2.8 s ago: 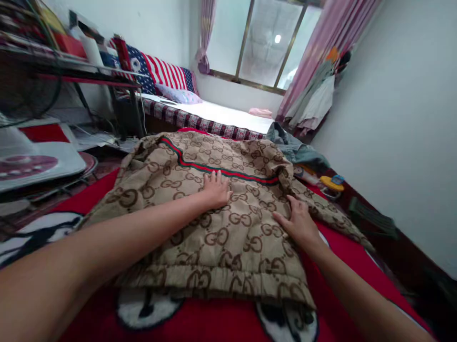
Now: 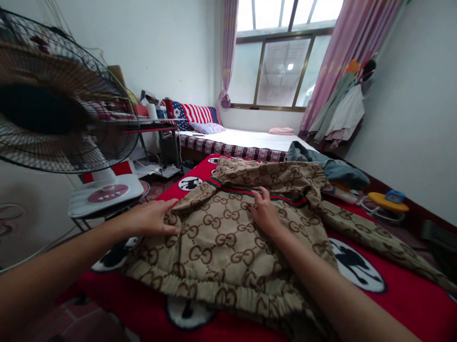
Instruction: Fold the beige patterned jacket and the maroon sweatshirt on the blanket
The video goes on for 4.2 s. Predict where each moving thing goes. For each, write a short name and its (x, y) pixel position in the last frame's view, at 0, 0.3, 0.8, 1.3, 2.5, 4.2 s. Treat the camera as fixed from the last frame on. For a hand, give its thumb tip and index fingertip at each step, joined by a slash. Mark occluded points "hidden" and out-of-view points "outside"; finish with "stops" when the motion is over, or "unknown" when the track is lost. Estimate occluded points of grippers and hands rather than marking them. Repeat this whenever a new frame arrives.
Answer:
beige patterned jacket: (239, 228) (234, 225) (260, 216) (260, 223) (268, 198) (255, 212)
left hand: (178, 229)/(180, 201) (170, 225)/(177, 206) (256, 259)/(261, 231) (258, 196)/(251, 183) (253, 207)/(244, 193) (218, 179)/(221, 178)
right hand: (254, 206)/(251, 191) (242, 186)/(237, 166) (261, 176)/(264, 167) (264, 191)/(267, 180) (228, 174)/(229, 169) (285, 145)/(278, 140)

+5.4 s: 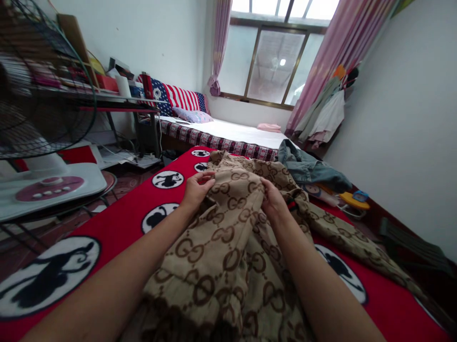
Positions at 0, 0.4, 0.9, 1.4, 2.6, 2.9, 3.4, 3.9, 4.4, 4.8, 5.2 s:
beige patterned jacket: (243, 223) (239, 224) (241, 208) (247, 210) (250, 211) (254, 216) (247, 200) (257, 213) (253, 222) (249, 225) (249, 227)
left hand: (216, 182)/(215, 176) (222, 192)/(221, 181) (215, 192)/(219, 189) (216, 178)/(216, 179) (228, 173)/(226, 167) (227, 172)/(223, 165) (227, 172)/(224, 165) (234, 176)/(232, 175) (232, 199)/(232, 184) (236, 210)/(232, 193) (236, 209)/(232, 194)
right hand: (255, 182)/(255, 182) (247, 194)/(253, 178) (210, 259)/(218, 238) outside/(192, 304) (190, 240)/(191, 215) (220, 211)/(220, 194) (237, 207)/(234, 211) (222, 206)/(224, 207) (230, 199)/(227, 207) (287, 226)/(290, 209) (360, 248)/(353, 243)

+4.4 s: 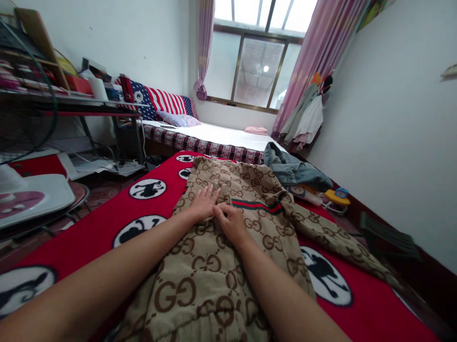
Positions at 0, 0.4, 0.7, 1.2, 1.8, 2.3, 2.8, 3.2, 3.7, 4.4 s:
beige patterned jacket: (239, 228) (236, 232) (237, 233) (233, 236) (227, 242) (225, 244) (205, 221) (213, 218) (220, 215) (217, 218)
left hand: (217, 205)/(218, 189) (222, 217)/(217, 199) (222, 216)/(217, 200) (216, 212)/(223, 201) (217, 203)/(212, 197) (200, 146)/(203, 148) (185, 176)/(176, 181) (237, 193)/(234, 180) (236, 198)/(231, 185) (238, 200)/(233, 187)
right hand: (214, 206)/(211, 215) (273, 231)/(275, 212) (342, 246)/(336, 241) unknown

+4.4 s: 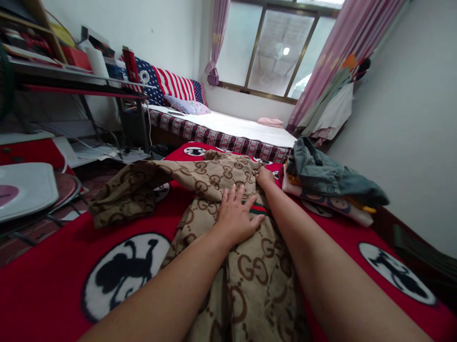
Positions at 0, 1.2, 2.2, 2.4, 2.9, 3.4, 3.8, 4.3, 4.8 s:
beige patterned jacket: (232, 233) (232, 305) outside (226, 337) (209, 274) (218, 256) (241, 316) (237, 281) (231, 309)
left hand: (264, 216)/(256, 197) (261, 232)/(254, 206) outside outside (173, 208)/(168, 193) (159, 112)/(177, 110) (219, 255)/(222, 264) outside (323, 330)/(290, 315)

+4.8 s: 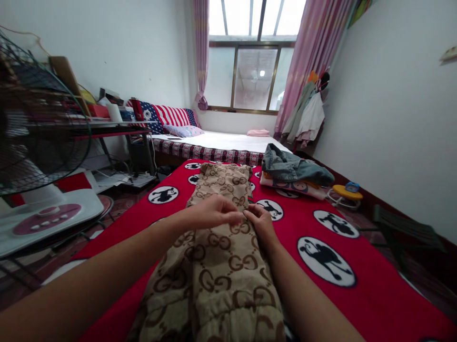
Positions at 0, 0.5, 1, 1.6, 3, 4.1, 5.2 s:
beige patterned jacket: (218, 233) (227, 226) (223, 210) (228, 215) (225, 234) (226, 226) (227, 232)
left hand: (245, 216)/(242, 225) (240, 206)/(236, 192) (244, 206)/(237, 189) (217, 195)/(220, 189) (206, 183)/(210, 178) (231, 205)/(231, 193) (243, 219)/(233, 194)
right hand: (244, 211)/(244, 209) (248, 199)/(249, 203) (241, 165)/(241, 163) (239, 185)/(238, 176) (245, 185)/(243, 183) (249, 179)/(252, 175) (245, 206)/(240, 197)

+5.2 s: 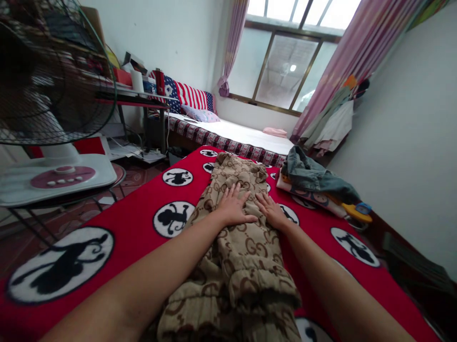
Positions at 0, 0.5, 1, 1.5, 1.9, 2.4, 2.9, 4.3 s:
beige patterned jacket: (236, 228) (233, 233) (233, 228) (248, 150) (239, 174) (238, 172) (240, 212) (246, 204)
left hand: (258, 220)/(250, 192) (207, 225)/(227, 217) (193, 231)/(217, 238) (238, 139)/(228, 122) (243, 170)/(237, 166) (231, 171)/(219, 164) (221, 207)/(218, 185) (233, 185)/(217, 171)
right hand: (258, 206)/(254, 196) (287, 255)/(278, 233) (271, 243)/(256, 235) (277, 150)/(284, 147) (252, 178)/(257, 175) (255, 184)/(262, 182) (276, 247)/(283, 247) (277, 210)/(276, 202)

